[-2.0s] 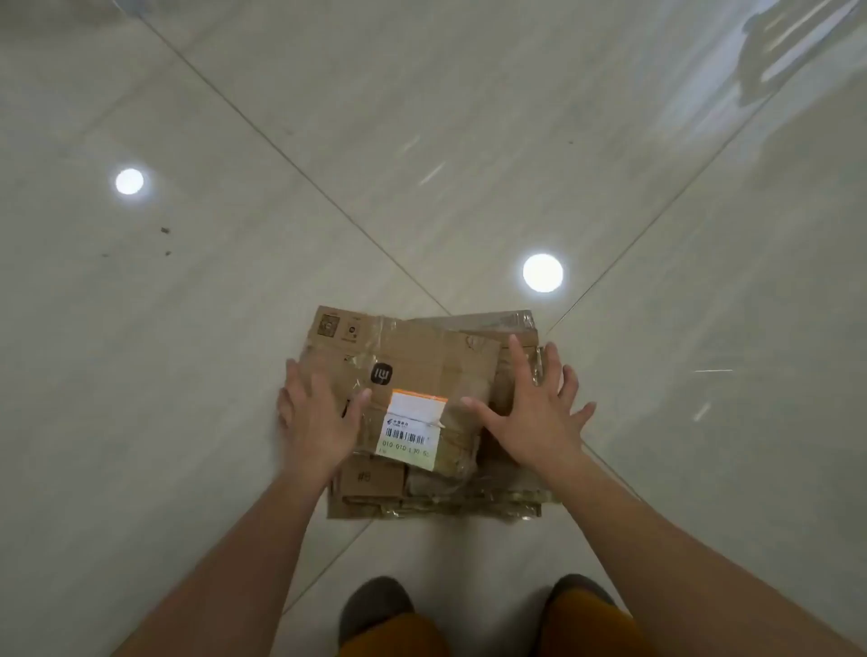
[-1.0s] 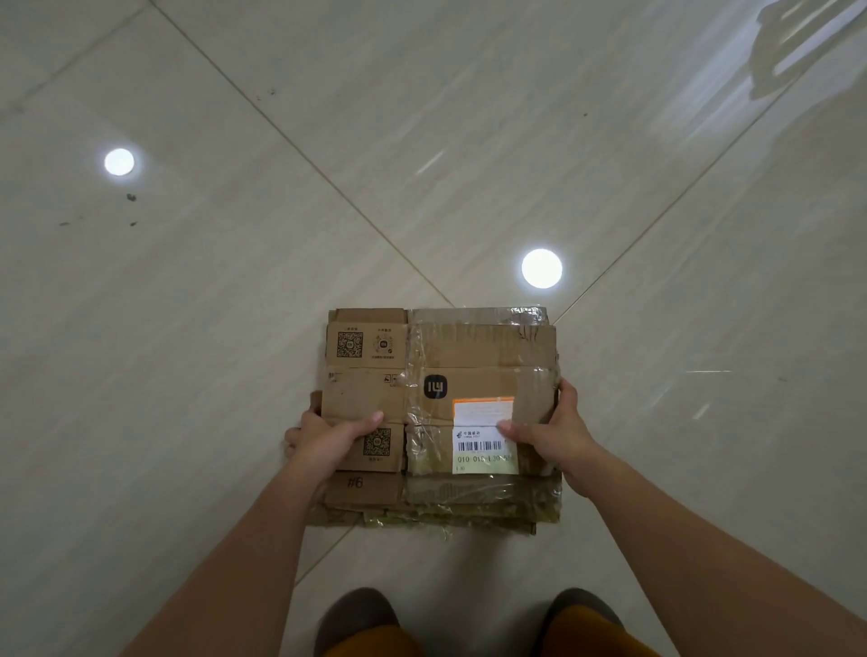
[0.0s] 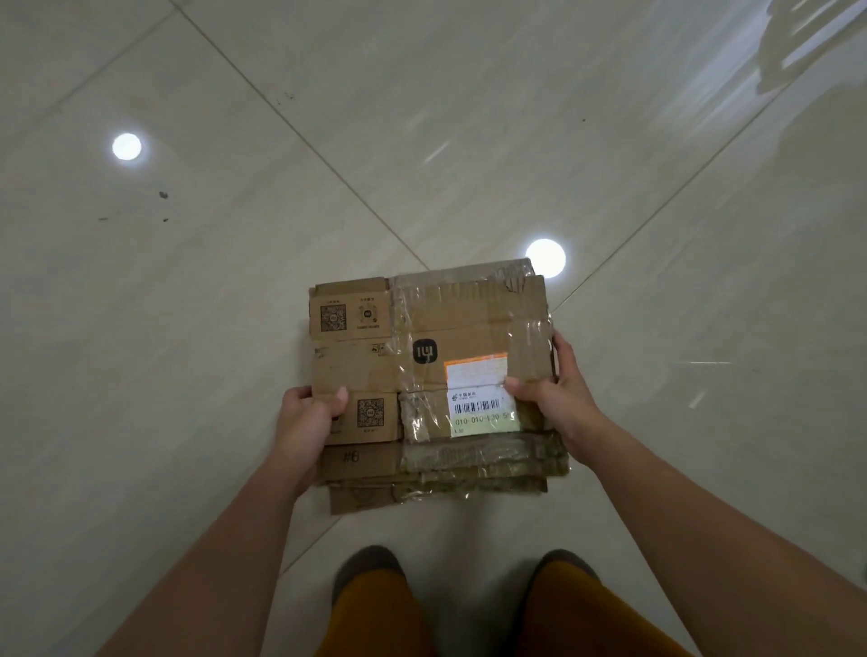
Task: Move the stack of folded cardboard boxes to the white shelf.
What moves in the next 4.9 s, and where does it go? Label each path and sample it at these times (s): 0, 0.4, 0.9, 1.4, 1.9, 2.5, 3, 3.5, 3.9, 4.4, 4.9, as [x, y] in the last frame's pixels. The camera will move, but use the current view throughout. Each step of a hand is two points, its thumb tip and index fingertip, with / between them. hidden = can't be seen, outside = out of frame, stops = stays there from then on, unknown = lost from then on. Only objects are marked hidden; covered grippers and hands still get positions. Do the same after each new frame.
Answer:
stack of flattened cardboard boxes: [436, 393] [458, 324] hidden hidden hidden hidden hidden hidden hidden hidden hidden
small cardboard box with white labels: [431, 360] [451, 246] hidden hidden hidden hidden hidden hidden hidden hidden hidden
left hand: [344, 390]/[324, 388] [215, 319]/[202, 308] unknown
right hand: [504, 385]/[539, 329] [671, 291]/[771, 141] unknown

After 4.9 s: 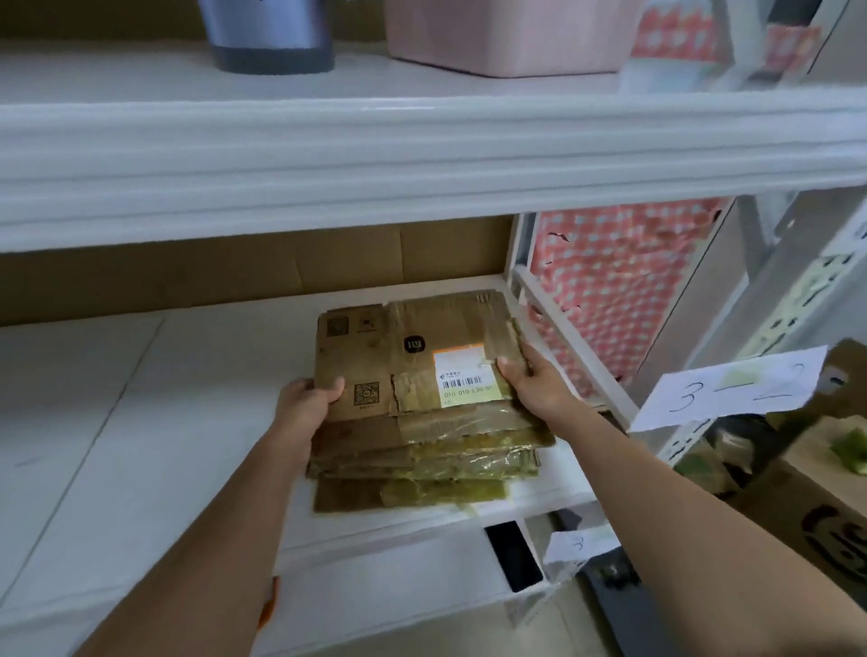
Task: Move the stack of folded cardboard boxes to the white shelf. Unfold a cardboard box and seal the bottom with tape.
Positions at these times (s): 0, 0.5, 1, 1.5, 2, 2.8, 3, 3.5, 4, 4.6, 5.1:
small cardboard box with white labels: [417, 358] [395, 366] [360, 332] [270, 336] [180, 409] [174, 442] [187, 446] [194, 451] [188, 459] [187, 444] [202, 494]
left hand: [346, 380]/[340, 385] [347, 387]/[317, 372] [301, 346]/[289, 351] [148, 349]/[177, 354] outside outside [5, 497]/[23, 464] [37, 492]/[8, 389] [6, 483]/[6, 451] [10, 466]/[18, 439] [45, 502]/[53, 483]
right hand: [498, 356]/[514, 336] [466, 358]/[476, 351] [430, 338]/[423, 303] [359, 363]/[369, 369] [187, 353]/[212, 382] [107, 468]/[123, 408] [124, 456]/[146, 421] [164, 455]/[179, 360] [162, 450]/[186, 419] [179, 436]/[184, 411] [195, 468]/[210, 457]

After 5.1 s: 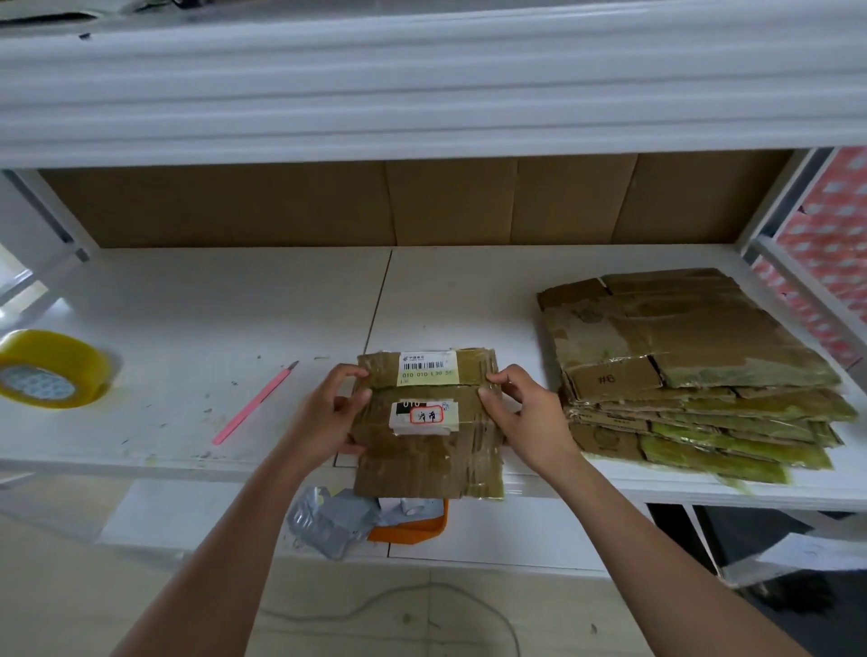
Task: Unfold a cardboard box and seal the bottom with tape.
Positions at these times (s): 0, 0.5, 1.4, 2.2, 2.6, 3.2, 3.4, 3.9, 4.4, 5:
small cardboard box with white labels: [428, 413] [425, 413] [458, 413] [458, 413] [458, 413] [458, 413] [458, 413] [458, 413] [458, 413] [444, 430]
roll of yellowish packing tape: [49, 368] [49, 368] [49, 368] [87, 373] [73, 378] [75, 379] [101, 352] [289, 311] [398, 351] [405, 356]
left hand: [367, 392]/[369, 378] [365, 386]/[371, 377] [132, 371]/[154, 349] [12, 351]/[35, 333] outside/[4, 348] outside/[3, 340] outside/[9, 318] [206, 278]/[223, 259] [377, 315]/[390, 290] [387, 387]/[376, 334]
right hand: [483, 389]/[489, 382] [481, 386]/[488, 388] [290, 340]/[297, 328] [125, 392]/[134, 371] [117, 386]/[98, 397] [134, 391]/[98, 395] [151, 348]/[134, 357] [370, 315]/[348, 304] [472, 367]/[449, 361] [469, 369]/[473, 354]

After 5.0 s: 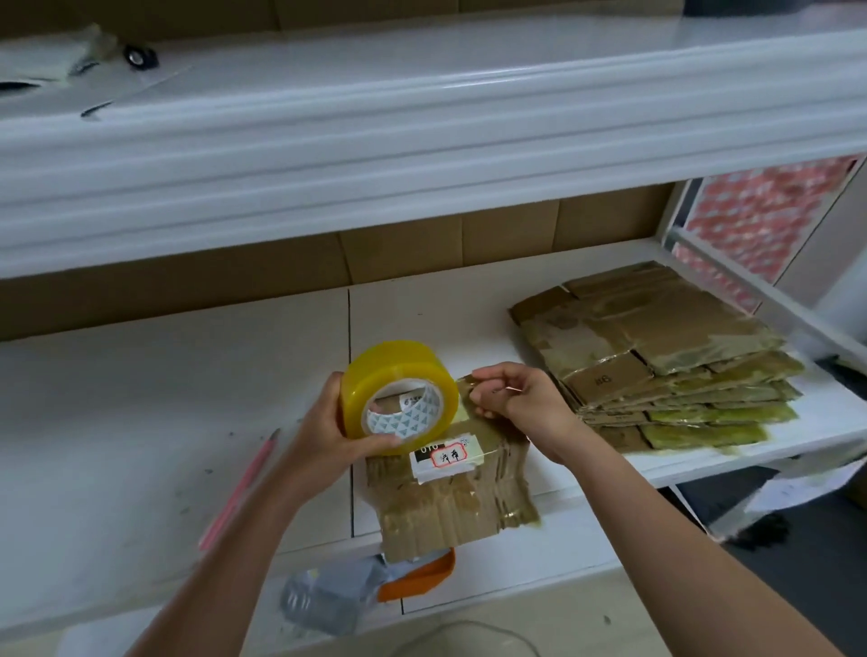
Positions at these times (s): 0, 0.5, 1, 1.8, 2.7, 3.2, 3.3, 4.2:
small cardboard box with white labels: [447, 463] [442, 460] [439, 460] [441, 462] [443, 460] [442, 461] [444, 457] [439, 445]
roll of yellowish packing tape: [400, 397] [412, 400] [412, 400] [419, 399] [427, 400] [427, 402] [430, 398] [423, 397]
left hand: [401, 436]/[377, 383] [405, 434]/[372, 374] [401, 437]/[373, 380] [404, 432]/[378, 375] [411, 435]/[380, 357] [412, 441]/[381, 358] [414, 440]/[384, 354] [407, 429]/[381, 351]
right hand: [475, 398]/[474, 382] [521, 382]/[513, 370] [512, 404]/[511, 388] [527, 391]/[523, 378] [521, 414]/[518, 401] [485, 437]/[501, 383] [480, 440]/[496, 377] [466, 444]/[468, 372]

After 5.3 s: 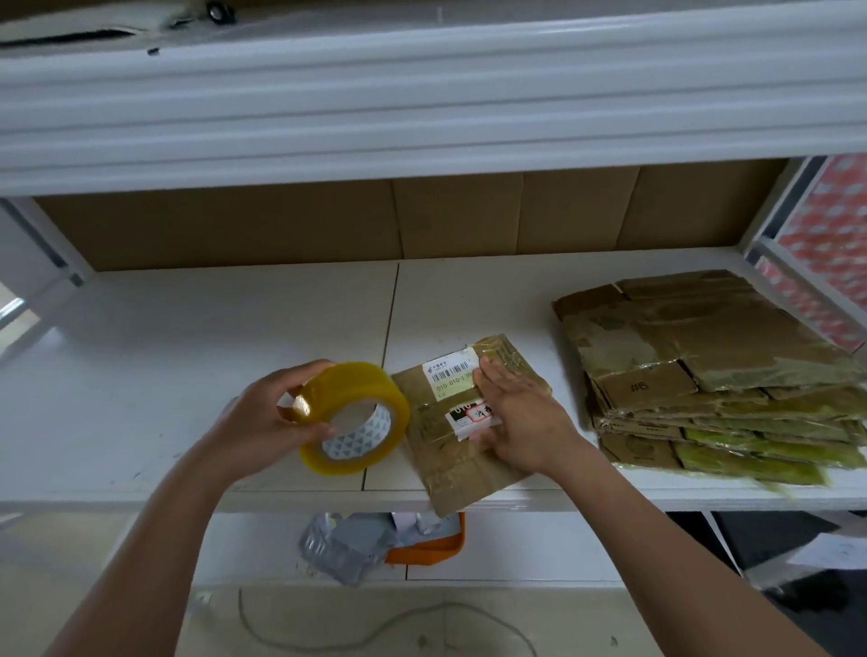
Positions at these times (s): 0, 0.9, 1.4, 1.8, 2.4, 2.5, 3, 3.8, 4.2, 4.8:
small cardboard box with white labels: [470, 417] [476, 396] [487, 383] [486, 382] [480, 368] [479, 366] [473, 361] [481, 359] [476, 363] [476, 368]
roll of yellowish packing tape: [352, 417] [372, 435] [370, 440] [368, 443] [376, 443] [371, 445] [377, 439] [377, 439] [380, 439] [355, 442]
pink pen-style craft knife: [270, 429] [270, 429] [270, 429] [270, 429] [270, 429] [270, 429] [285, 406] [410, 336] [488, 379] [469, 394]
left hand: [337, 432]/[336, 362] [381, 382]/[379, 390] [404, 381]/[389, 386] [394, 375]/[385, 394] [395, 380]/[393, 389] [388, 385]/[390, 390] [296, 395]/[285, 394] [419, 352]/[408, 345] [402, 365]/[384, 367] [383, 378]/[378, 388]
right hand: [466, 427]/[475, 359] [426, 433]/[439, 361] [446, 415]/[452, 348] [449, 413]/[433, 363] [455, 396]/[436, 352] [459, 405]/[441, 345] [439, 387]/[404, 354] [422, 367]/[396, 327] [464, 378]/[474, 366] [444, 389]/[466, 378]

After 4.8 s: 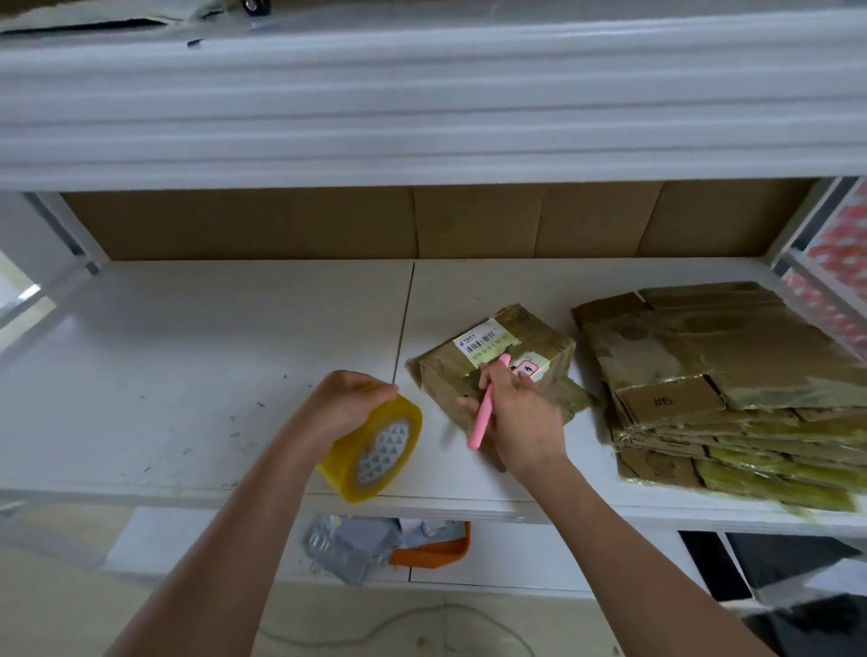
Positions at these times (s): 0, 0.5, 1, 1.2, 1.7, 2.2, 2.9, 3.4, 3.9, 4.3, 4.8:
small cardboard box with white labels: [496, 377] [495, 376] [477, 377] [477, 377] [477, 377] [477, 377] [473, 379] [469, 379] [473, 379] stops
roll of yellowish packing tape: [370, 447] [353, 446] [353, 449] [351, 449] [351, 445] [347, 444] [347, 447] [344, 451] [338, 452] [337, 457] [333, 463]
pink pen-style craft knife: [488, 402] [478, 405] [492, 375] [472, 373] [470, 392] [472, 387] [475, 374] [473, 370] [493, 372] [456, 410] [405, 422]
left hand: [400, 382]/[394, 392] [394, 385]/[392, 383] [389, 391]/[380, 409] [391, 394]/[377, 403] [391, 393]/[368, 394] [391, 390]/[366, 390] [390, 392]/[374, 392] [387, 393]/[378, 391] [380, 389]/[371, 387] [377, 391]/[373, 389] [368, 381]/[369, 400]
right hand: [462, 396]/[484, 385] [456, 396]/[479, 384] [466, 354]/[463, 321] [451, 356]/[433, 351] [438, 388]/[422, 383] [447, 399]/[426, 406] [442, 377]/[424, 375] [441, 373]/[424, 373] [456, 371]/[440, 373] [421, 413]/[419, 436] [375, 405]/[388, 402]

